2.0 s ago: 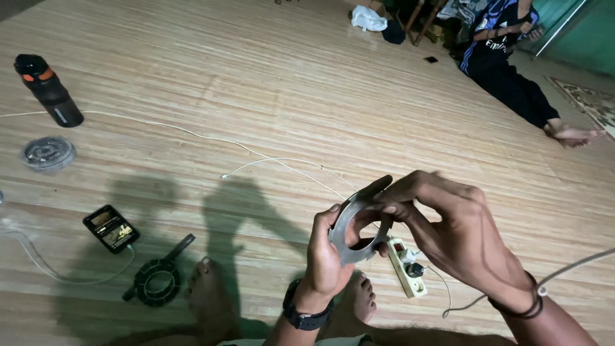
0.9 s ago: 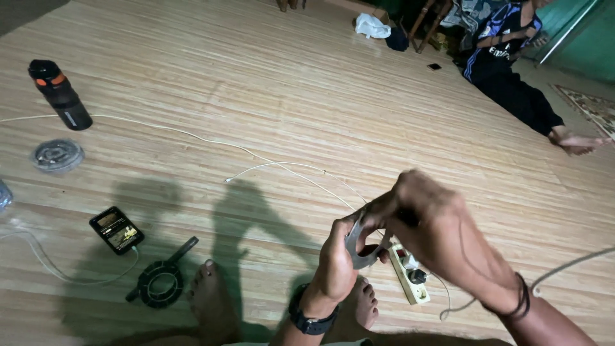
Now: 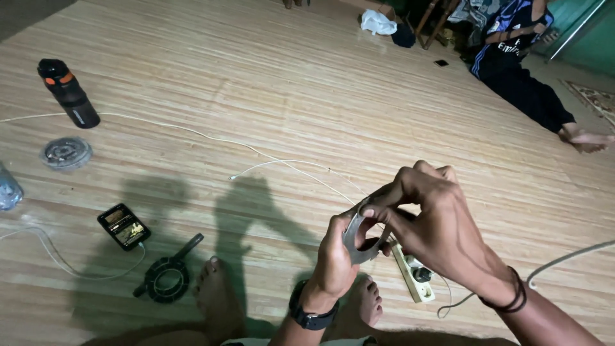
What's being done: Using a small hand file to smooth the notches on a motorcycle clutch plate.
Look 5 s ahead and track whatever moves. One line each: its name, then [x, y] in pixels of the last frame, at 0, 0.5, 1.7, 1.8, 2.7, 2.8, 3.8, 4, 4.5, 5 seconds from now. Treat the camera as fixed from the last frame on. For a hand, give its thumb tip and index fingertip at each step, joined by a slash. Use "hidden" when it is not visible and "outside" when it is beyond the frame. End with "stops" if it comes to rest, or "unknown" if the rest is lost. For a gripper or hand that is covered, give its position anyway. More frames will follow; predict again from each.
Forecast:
left hand: [343, 215]/[368, 227] [341, 215]/[369, 220] [340, 211]/[360, 227] [341, 210]/[356, 227] [337, 213]/[362, 224] [339, 213]/[372, 217] [344, 211]/[375, 222] [343, 209]/[352, 230] [341, 211]/[362, 227] [346, 211]/[373, 220]
right hand: [372, 215]/[383, 219] [368, 213]/[369, 213] [371, 205]/[381, 207] [364, 225]/[371, 229] [367, 213]/[369, 215] [363, 219]/[370, 220] [366, 215]/[372, 214] [359, 228]/[368, 229] [361, 221]/[366, 229] [362, 220]/[370, 222]

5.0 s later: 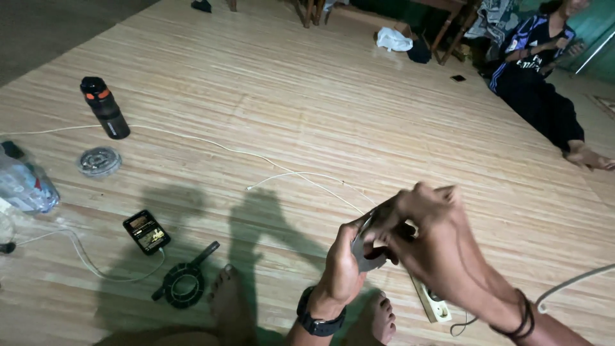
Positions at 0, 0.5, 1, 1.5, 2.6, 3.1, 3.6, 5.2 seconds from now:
metal clutch plate ring: [373, 242] [372, 242] [371, 244] [372, 243] [370, 239] [370, 234] [332, 229] [263, 233]
left hand: [357, 224]/[383, 233] [353, 223]/[379, 231] [351, 228]/[385, 222] [350, 226]/[388, 223] [353, 217]/[383, 235] [350, 220]/[391, 227] [298, 223]/[309, 228] [222, 227]/[263, 178]
right hand: [370, 232]/[378, 234] [382, 223]/[385, 230] [383, 220]/[386, 222] [375, 221]/[391, 224] [370, 227]/[372, 214] [365, 228]/[371, 192] [334, 215]/[336, 179] [304, 58]/[306, 71]

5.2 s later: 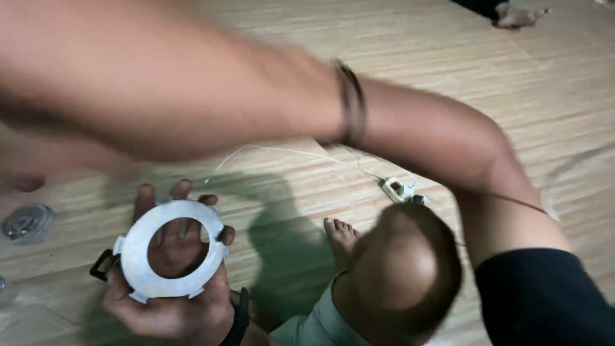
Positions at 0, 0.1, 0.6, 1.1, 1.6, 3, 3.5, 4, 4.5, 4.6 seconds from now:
metal clutch plate ring: [174, 250] [188, 244] [283, 206] [312, 210] [303, 219] [295, 219] [295, 220] [296, 225] [298, 221] [294, 226]
left hand: [113, 269]/[146, 189] [127, 265]/[158, 216] [249, 207]/[274, 170] [273, 205]/[297, 214] [272, 206]/[296, 218] [266, 210]/[312, 185] [264, 211]/[310, 190] [271, 210]/[319, 217] [267, 211]/[300, 204] [266, 211]/[318, 222]
right hand: [82, 19]/[98, 38] [131, 189]/[155, 190] [305, 191]/[293, 184] [319, 184]/[325, 171] [302, 212]/[303, 202] [283, 201]/[300, 186] [287, 216]/[299, 197] [289, 230]/[297, 219] [287, 205]/[307, 192] [283, 230]/[293, 216]

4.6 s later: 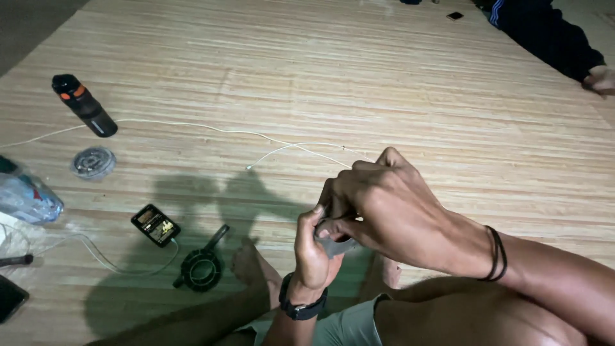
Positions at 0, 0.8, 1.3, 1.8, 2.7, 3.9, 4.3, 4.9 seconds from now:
metal clutch plate ring: [338, 231] [344, 233] [380, 195] [379, 209] [379, 223] [360, 226] [365, 221] [367, 220]
left hand: [314, 211]/[361, 234] [325, 207]/[350, 220] [335, 194]/[384, 158] [348, 185]/[387, 207] [305, 215]/[409, 206] [290, 216]/[393, 206] [287, 218]/[390, 194] [291, 218]/[391, 189]
right hand: [329, 231]/[342, 221] [346, 223]/[349, 210] [374, 174]/[400, 168] [366, 207]/[386, 196] [367, 218]/[397, 206] [350, 230]/[370, 219] [359, 213]/[387, 204] [362, 208]/[392, 201]

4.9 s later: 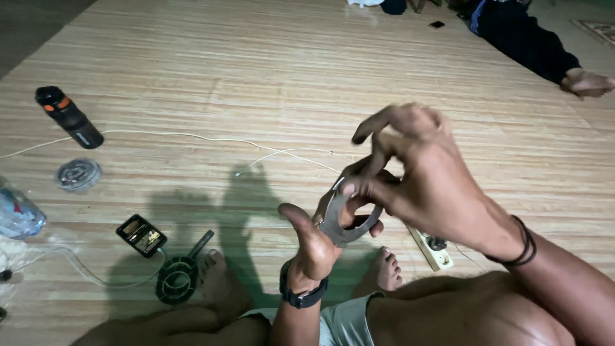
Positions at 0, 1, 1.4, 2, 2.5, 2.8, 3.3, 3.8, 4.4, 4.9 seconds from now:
metal clutch plate ring: [352, 211] [350, 211] [342, 213] [343, 213] [347, 206] [349, 204] [345, 216] [343, 218] [361, 210] [363, 195]
left hand: [276, 211]/[376, 181] [276, 210]/[379, 203] [274, 211]/[356, 171] [277, 213]/[360, 182] [272, 208]/[365, 170] [279, 203]/[370, 177] [278, 206]/[381, 199] [277, 207]/[384, 202] [284, 192]/[388, 178] [289, 183]/[368, 164]
right hand: [347, 199]/[376, 192] [337, 207]/[367, 194] [334, 216]/[363, 206] [331, 222]/[361, 210] [352, 180]/[373, 173] [351, 185]/[377, 172] [335, 217]/[355, 206] [329, 219]/[355, 208] [353, 188]/[382, 183] [354, 165]/[385, 164]

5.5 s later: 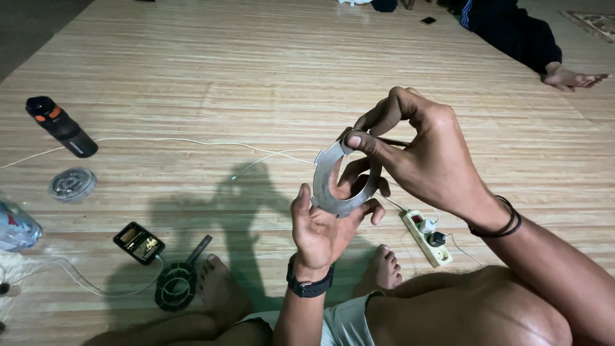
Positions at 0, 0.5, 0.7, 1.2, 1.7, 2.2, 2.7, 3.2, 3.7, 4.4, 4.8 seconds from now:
metal clutch plate ring: [347, 177] [334, 186] [336, 187] [348, 206] [344, 203] [335, 210] [341, 205] [339, 205] [343, 200] [338, 212] [342, 209]
small dark flat file: [381, 140] [369, 154] [371, 154] hidden hidden hidden hidden hidden hidden hidden hidden
left hand: [303, 185]/[347, 147] [268, 187]/[341, 132] [288, 183]/[340, 133] [283, 193]/[361, 179] [277, 213]/[365, 178] [271, 231]/[363, 223] [281, 226]/[340, 179] [302, 200]/[355, 175] [306, 190]/[357, 173] [312, 190]/[355, 206] [314, 184]/[341, 197]
right hand: [352, 145]/[385, 143] [346, 159]/[370, 155] [347, 162]/[367, 159] [338, 187]/[364, 184] [330, 199]/[358, 188] [321, 226]/[350, 211] [330, 207]/[363, 195] [336, 196]/[375, 189] [336, 192]/[368, 182] [338, 206]/[357, 198] [344, 190]/[358, 182]

